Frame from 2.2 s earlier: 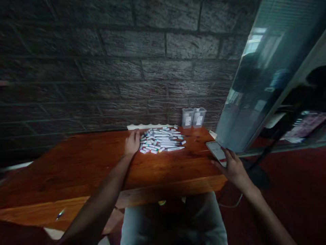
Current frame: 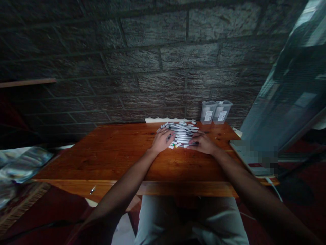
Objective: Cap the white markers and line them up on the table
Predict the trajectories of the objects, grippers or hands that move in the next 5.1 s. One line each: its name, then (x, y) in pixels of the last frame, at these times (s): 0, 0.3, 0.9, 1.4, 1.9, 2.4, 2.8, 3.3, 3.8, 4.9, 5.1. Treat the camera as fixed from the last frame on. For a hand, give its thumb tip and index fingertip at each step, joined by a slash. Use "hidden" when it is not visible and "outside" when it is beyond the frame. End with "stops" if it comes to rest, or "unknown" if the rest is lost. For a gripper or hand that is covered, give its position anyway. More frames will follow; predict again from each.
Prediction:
white marker: (191, 145) (187, 141) (180, 127) (172, 127) (157, 124) (133, 132) (133, 134) (134, 134) (133, 135) hidden hidden
white marker: hidden hidden hidden hidden hidden (185, 140) (191, 125) (192, 122) (195, 123) (153, 123) (142, 132)
left hand: (175, 136)/(175, 134) (173, 134)/(173, 131) (178, 134)/(179, 132) (172, 131)/(172, 128) (158, 127)/(156, 126) (134, 133)/(131, 133) (135, 135)/(132, 135) (135, 136)/(132, 134) (133, 136)/(131, 136) (151, 127)/(149, 126) (140, 133)/(138, 133)
right hand: (189, 148)/(189, 145) (190, 142)/(190, 141) (182, 128)/(182, 127) (187, 133)/(188, 133) (187, 143)/(187, 143) (190, 134)/(189, 134) (194, 127)/(190, 126) (192, 129)/(190, 128) (191, 130)/(190, 128) (189, 132)/(188, 131) (189, 135)/(188, 136)

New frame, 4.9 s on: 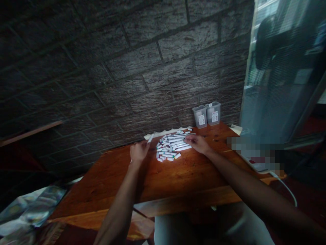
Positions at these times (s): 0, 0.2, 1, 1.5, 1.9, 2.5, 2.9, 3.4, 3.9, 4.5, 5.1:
white marker: (150, 140) (143, 150) (140, 152) stops
white marker: hidden hidden hidden hidden hidden (177, 141) (173, 146) (166, 145) (165, 144) (166, 154) (164, 152)
left hand: (150, 144)/(148, 143) (142, 152)/(140, 152) (140, 154)/(137, 152) (169, 158)/(164, 143) (187, 157)/(179, 143) (175, 143)/(175, 142) (169, 142)/(170, 141) (163, 141)/(164, 141) (162, 141)/(162, 139) (163, 153)/(168, 153) (139, 154)/(137, 155)
right hand: (185, 141)/(185, 140) (187, 144)/(187, 144) (188, 148)/(188, 146) (191, 142)/(191, 142) (192, 137)/(193, 137) (182, 144)/(181, 143) (186, 139)/(185, 141) (193, 148)/(193, 148) (192, 146)/(192, 146) stops

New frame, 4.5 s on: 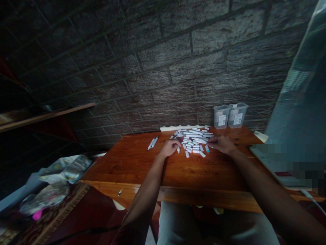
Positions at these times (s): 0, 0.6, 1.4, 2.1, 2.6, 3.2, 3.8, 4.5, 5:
white marker: (178, 148) (177, 146) (177, 146) (177, 146) (178, 144) (154, 141) (153, 143) (151, 146) (151, 146)
left hand: (177, 146)/(182, 147) (154, 142)/(151, 143) (155, 144)/(153, 143) (153, 143)/(150, 143) (180, 145)/(176, 146) (156, 142)/(152, 145) (153, 146)/(151, 143) (175, 141)/(174, 138) (180, 141)/(180, 139)

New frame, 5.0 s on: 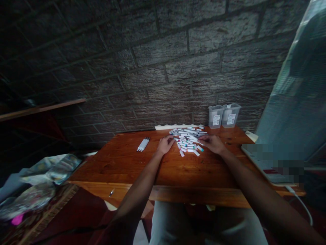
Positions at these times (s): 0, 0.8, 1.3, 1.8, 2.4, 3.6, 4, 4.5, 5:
white marker: hidden (188, 138) (160, 135) (153, 141) (150, 141) hidden hidden hidden hidden
white marker: hidden hidden hidden (196, 140) (196, 137) (159, 138) (155, 141) (151, 141) (151, 141)
left hand: (175, 140)/(175, 138) (188, 145)/(191, 142) (160, 137)/(161, 136) (155, 139)/(151, 142) (152, 142)/(147, 139) (159, 139)/(158, 140) (156, 139)/(152, 143) (151, 142)/(146, 140) (152, 142)/(146, 142)
right hand: (199, 141)/(198, 141) (193, 143)/(193, 141) (202, 137)/(203, 137) (200, 143)/(201, 143) (201, 139)/(201, 139) (204, 139)/(203, 140) (202, 142)/(202, 141) stops

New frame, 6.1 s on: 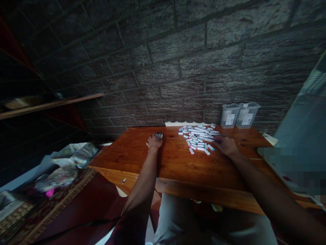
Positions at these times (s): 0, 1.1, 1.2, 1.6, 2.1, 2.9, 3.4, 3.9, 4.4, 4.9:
white marker: hidden (198, 134) (198, 134) (199, 137) (176, 134) (164, 136) (163, 136) (163, 137) stops
left hand: (162, 138)/(157, 136) (188, 138)/(187, 137) (192, 142)/(189, 142) (196, 144)/(198, 137) (176, 135)/(175, 134) (163, 137)/(162, 138) (162, 137)/(163, 137) (173, 134)/(172, 136) (180, 137)/(179, 138) (195, 141)/(195, 135)
right hand: (214, 141)/(213, 139) (207, 137)/(206, 134) (207, 137)/(206, 133) (204, 139)/(203, 136) (206, 139)/(211, 128) (207, 137)/(211, 133) (208, 137)/(210, 135) (209, 141)/(208, 137) (212, 140)/(210, 138) (205, 139)/(203, 136)

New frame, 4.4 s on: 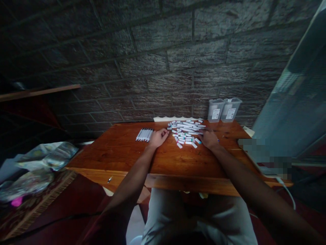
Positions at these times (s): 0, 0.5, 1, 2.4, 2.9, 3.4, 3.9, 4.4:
white marker: hidden (187, 132) (188, 129) (182, 129) (171, 124) (158, 133) (154, 133) (151, 135)
left hand: (168, 133)/(168, 134) (182, 136)/(183, 130) (181, 136)/(183, 133) (181, 135)/(183, 133) (173, 129)/(173, 130) (158, 133)/(155, 134) (154, 133)/(151, 132) (167, 130)/(165, 128)
right hand: (199, 134)/(198, 133) (193, 134)/(191, 131) (191, 132)/(192, 124) (187, 133)/(185, 129) (186, 136)/(184, 132) (194, 133)/(193, 133) (191, 132)/(190, 131) (196, 129)/(196, 129)

